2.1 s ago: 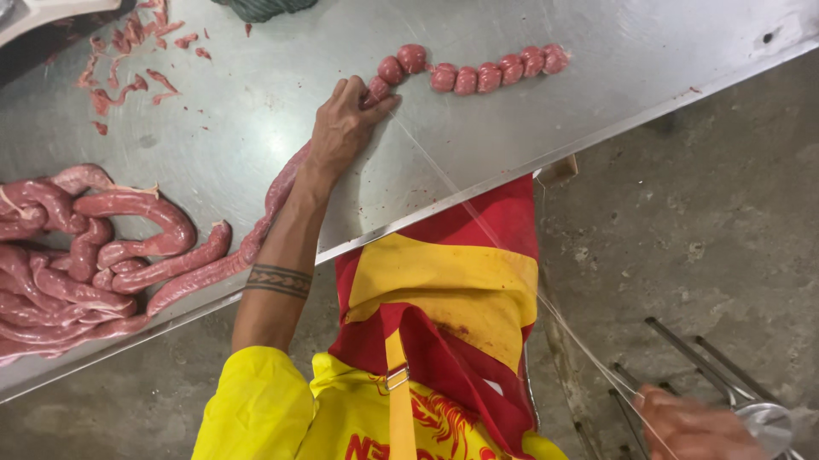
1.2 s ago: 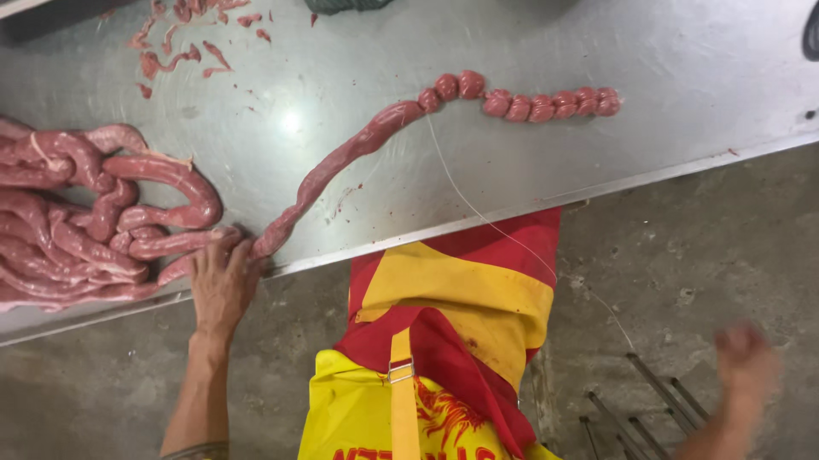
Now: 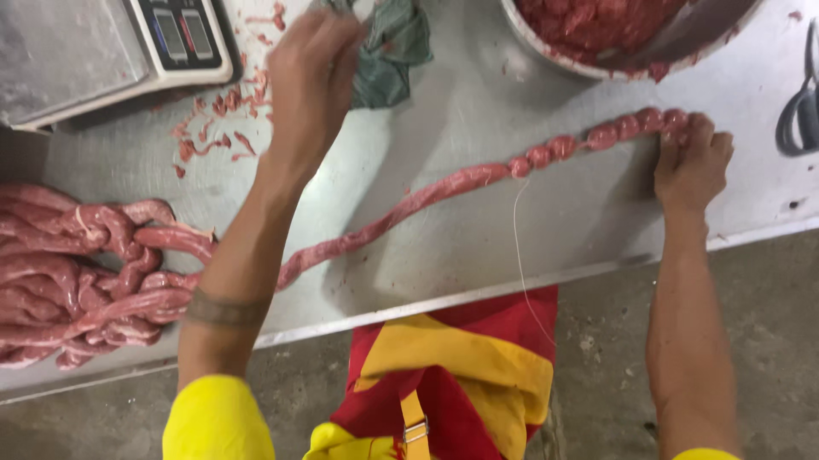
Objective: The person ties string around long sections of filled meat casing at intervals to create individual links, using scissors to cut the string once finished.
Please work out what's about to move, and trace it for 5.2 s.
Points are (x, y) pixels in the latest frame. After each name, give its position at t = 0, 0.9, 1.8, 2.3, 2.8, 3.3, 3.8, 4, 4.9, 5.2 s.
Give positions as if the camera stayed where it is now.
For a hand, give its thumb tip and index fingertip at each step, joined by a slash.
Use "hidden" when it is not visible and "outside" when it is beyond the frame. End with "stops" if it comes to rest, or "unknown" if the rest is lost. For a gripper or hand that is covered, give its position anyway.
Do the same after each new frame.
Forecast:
long filled sausage casing: (346, 243) (305, 247) (304, 245) (294, 253) (307, 243) (312, 221) (340, 218) (339, 218) (341, 206) (333, 207)
chain of tied sausage links: (601, 135) (607, 127) (570, 119) (578, 126) (578, 126) (578, 126) (578, 126) (578, 126) (564, 137) (558, 136)
white string: (518, 249) (518, 249) (518, 249) (518, 249) (518, 249) (518, 249) (516, 209) (518, 203) (533, 169) (472, 235)
left hand: (349, 42)/(352, 29) (183, 199)/(175, 206) (302, 253)/(283, 243) (285, 268)/(278, 267) (285, 264)/(274, 267) (284, 260)/(264, 241) (318, 221)/(315, 202) (415, 197)/(427, 175) (459, 146)/(463, 107) (452, 139)/(449, 123)
right hand: (669, 139)/(690, 120) (655, 140)/(686, 108) (565, 131)/(585, 106) (293, 234)/(286, 193) (397, 162)/(396, 117) (423, 149)/(432, 108) (530, 259)/(548, 253) (573, 244)/(575, 242) (577, 151)/(587, 138) (506, 331)/(509, 291)

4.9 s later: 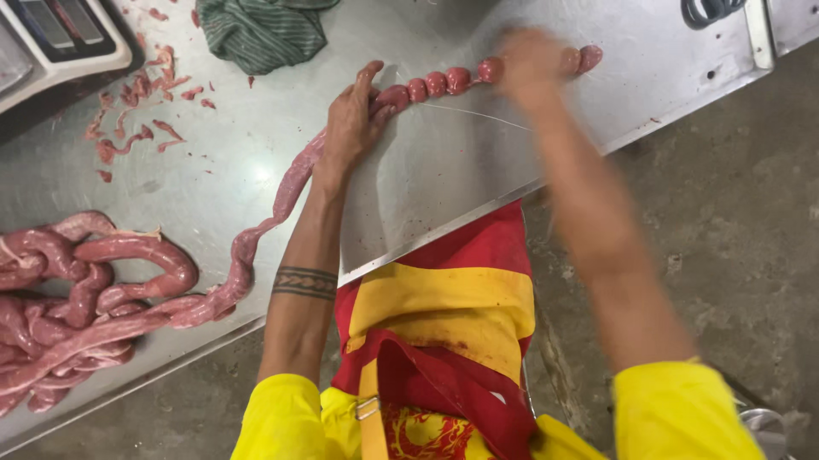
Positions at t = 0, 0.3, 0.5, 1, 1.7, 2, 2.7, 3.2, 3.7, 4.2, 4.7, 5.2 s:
long filled sausage casing: (284, 202) (276, 204) (278, 201) (239, 241) (267, 233) (237, 258) (240, 244) (187, 311) (247, 252) (239, 266) (231, 247) (241, 243)
chain of tied sausage links: (486, 72) (480, 71) (482, 73) (479, 85) (460, 103) (459, 107) (445, 93) (447, 100) (445, 103) (426, 119) (436, 111) (438, 109)
white string: (476, 115) (428, 198) (499, 236) (490, 154) (483, 232) (478, 256) (451, 193) (500, 255) (487, 124) (485, 235) (493, 169) (409, 222)
left hand: (390, 109)/(380, 66) (380, 103)/(373, 88) (381, 105)/(385, 82) (365, 133)/(381, 103) (352, 118)/(343, 96) (358, 140)/(367, 136) (334, 134)/(323, 108) (347, 156)/(356, 149) (326, 159)/(328, 152) (319, 155)/(318, 156) (327, 179)/(328, 172) (325, 161)/(326, 157)
right hand: (516, 85)/(522, 69) (485, 284)/(479, 244) (630, 386)/(616, 374) (756, 261)/(754, 241) (617, 359)/(606, 339) (622, 375)/(630, 354) (378, 227)/(368, 175) (651, 397)/(644, 378) (562, 93)/(582, 71) (655, 336)/(643, 311) (694, 177)/(717, 155) (478, 312)/(473, 255)

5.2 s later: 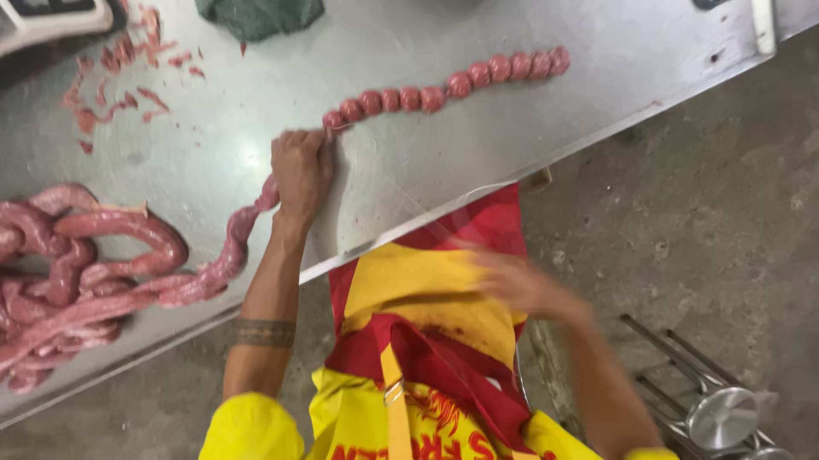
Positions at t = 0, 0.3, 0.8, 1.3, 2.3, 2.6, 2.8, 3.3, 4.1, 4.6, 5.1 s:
long filled sausage casing: (241, 224) (244, 222) (248, 230) (202, 292) (236, 239) (233, 270) (228, 277) (250, 275) (250, 275) (260, 279) (216, 181)
chain of tied sausage links: (445, 92) (449, 86) (444, 105) (435, 92) (438, 99) (432, 97) (421, 96) (416, 108) hidden hidden hidden
white string: (416, 204) (482, 230) (459, 145) (517, 241) (450, 154) (450, 154) (450, 154) (450, 154) (450, 154) (450, 154) (456, 177)
black-handled scissors: (710, 4) hidden hidden hidden outside (490, 184) (363, 229) (538, 126) hidden hidden outside
left hand: (327, 143)/(329, 139) (329, 136)/(333, 128) (330, 150)/(319, 121) (327, 133)/(324, 106) (328, 175)/(314, 161) (313, 182)/(310, 175) (304, 187)/(301, 189) (301, 170)/(284, 148) unknown
right hand: (479, 297)/(475, 240) (622, 353)/(614, 329) (515, 78)/(517, 65) (640, 331)/(662, 306) (660, 17)/(701, 6) (511, 166)/(472, 184) (396, 213)/(372, 245) (540, 120)/(546, 130) (434, 116)/(435, 106) (351, 225)/(343, 200) (471, 214)/(457, 209)

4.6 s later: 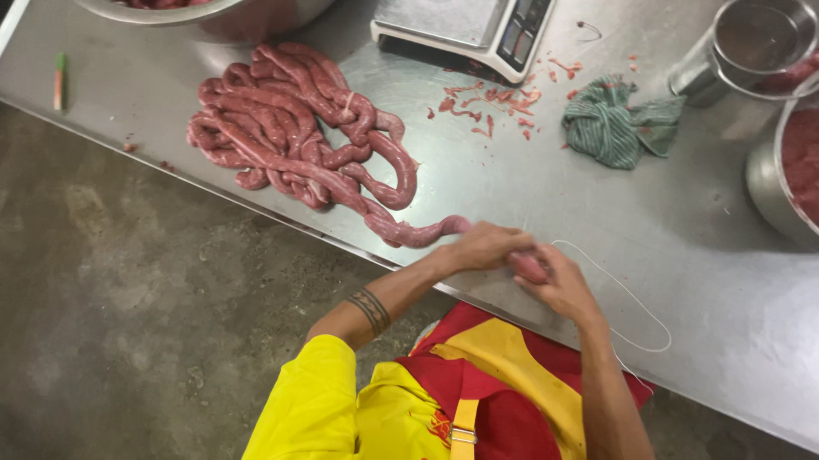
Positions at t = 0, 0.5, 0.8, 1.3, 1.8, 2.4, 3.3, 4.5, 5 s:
long filled sausage casing: (409, 235) (470, 162) (503, 165) (479, 159) (481, 160) (489, 158) (492, 156) (489, 160) (483, 157)
white string: (627, 294) (603, 328) (586, 305) (558, 314) (566, 334) (579, 341) (546, 314) (501, 289) (574, 343)
left hand: (517, 258)/(528, 242) (593, 296)/(622, 295) (595, 291)/(604, 287) (569, 276)/(563, 282) (556, 276)/(555, 285) (559, 285)/(555, 298) (534, 304)/(544, 308) (528, 293)/(537, 276) (537, 293)/(532, 296)
right hand: (523, 277)/(536, 258) (626, 364)/(615, 350) (612, 343)/(604, 329) (589, 359)/(577, 350) (607, 392)/(600, 380) (632, 412)/(660, 392) (580, 320)/(584, 303) (537, 316)/(534, 301) (621, 380)/(618, 377)

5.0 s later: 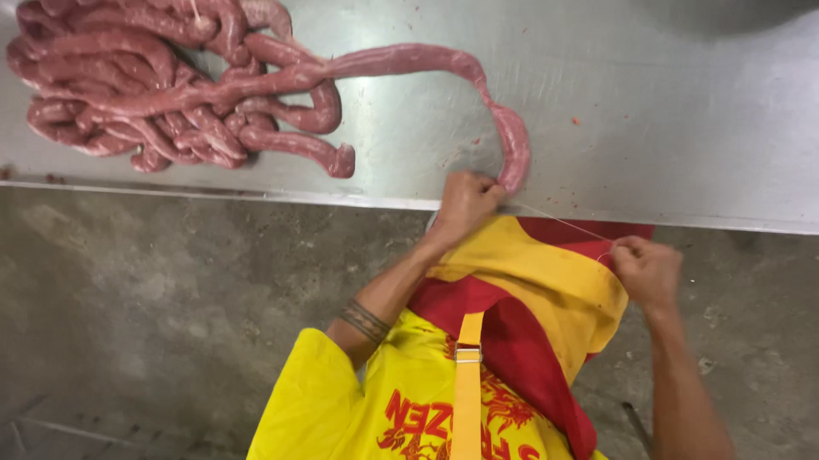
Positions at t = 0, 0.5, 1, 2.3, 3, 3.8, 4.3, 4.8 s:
long filled sausage casing: (390, 59) (379, 57) (436, 151) (496, 57) (505, 86) (497, 76) (549, 91) (470, 114)
white string: (561, 221) (604, 241) (604, 241) (642, 256) (735, 185) stops
left hand: (499, 195)/(496, 198) (228, 103)/(195, 93) (232, 67)/(192, 51) (669, 186)/(664, 169) (383, 129)/(373, 114) (427, 137)/(411, 84) outside outside
right hand: (612, 247)/(608, 243) (506, 175)/(529, 169) (636, 181)/(653, 163) (700, 189)/(699, 180) (766, 151)/(755, 156) (816, 231)/outside (671, 124)/(706, 98) (672, 120)/(696, 102)

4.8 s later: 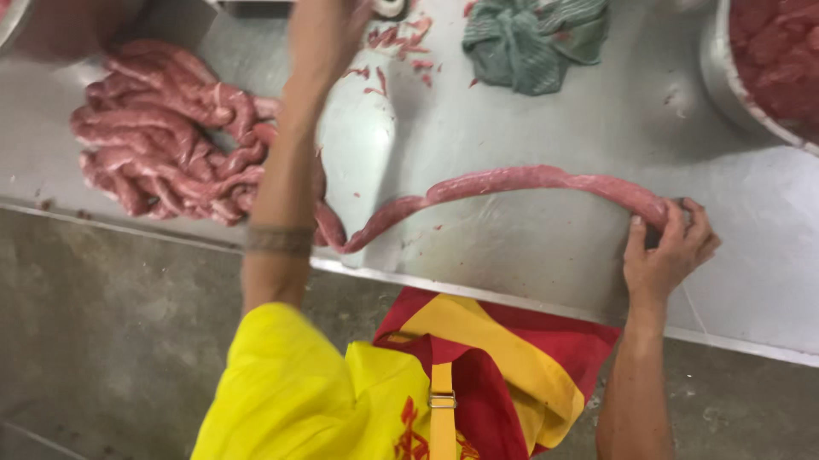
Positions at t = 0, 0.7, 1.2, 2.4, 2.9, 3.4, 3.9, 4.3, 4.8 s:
long filled sausage casing: (448, 190) (443, 172) (460, 176) (512, 190) (495, 192) (478, 195) (511, 195) (491, 200) (482, 189)
white string: (694, 313) (694, 313) (694, 313) (694, 313) (694, 313) (694, 313) (694, 313) (716, 262) (696, 316)
left hand: (367, 6)/(360, 3) (560, 185)/(543, 123) (387, 221)/(383, 203) (432, 227)/(428, 181) (447, 217)/(445, 190) (565, 192)/(579, 176) (634, 230)/(680, 178) (648, 229)/(663, 213) (652, 225)/(691, 184)
right hand: (638, 222)/(662, 208) (637, 197)/(657, 180) (432, 216)/(436, 178) (433, 212)/(450, 171) (558, 184)/(589, 147) (566, 197)/(599, 162) (738, 276)/(770, 262) (750, 300)/outside outside

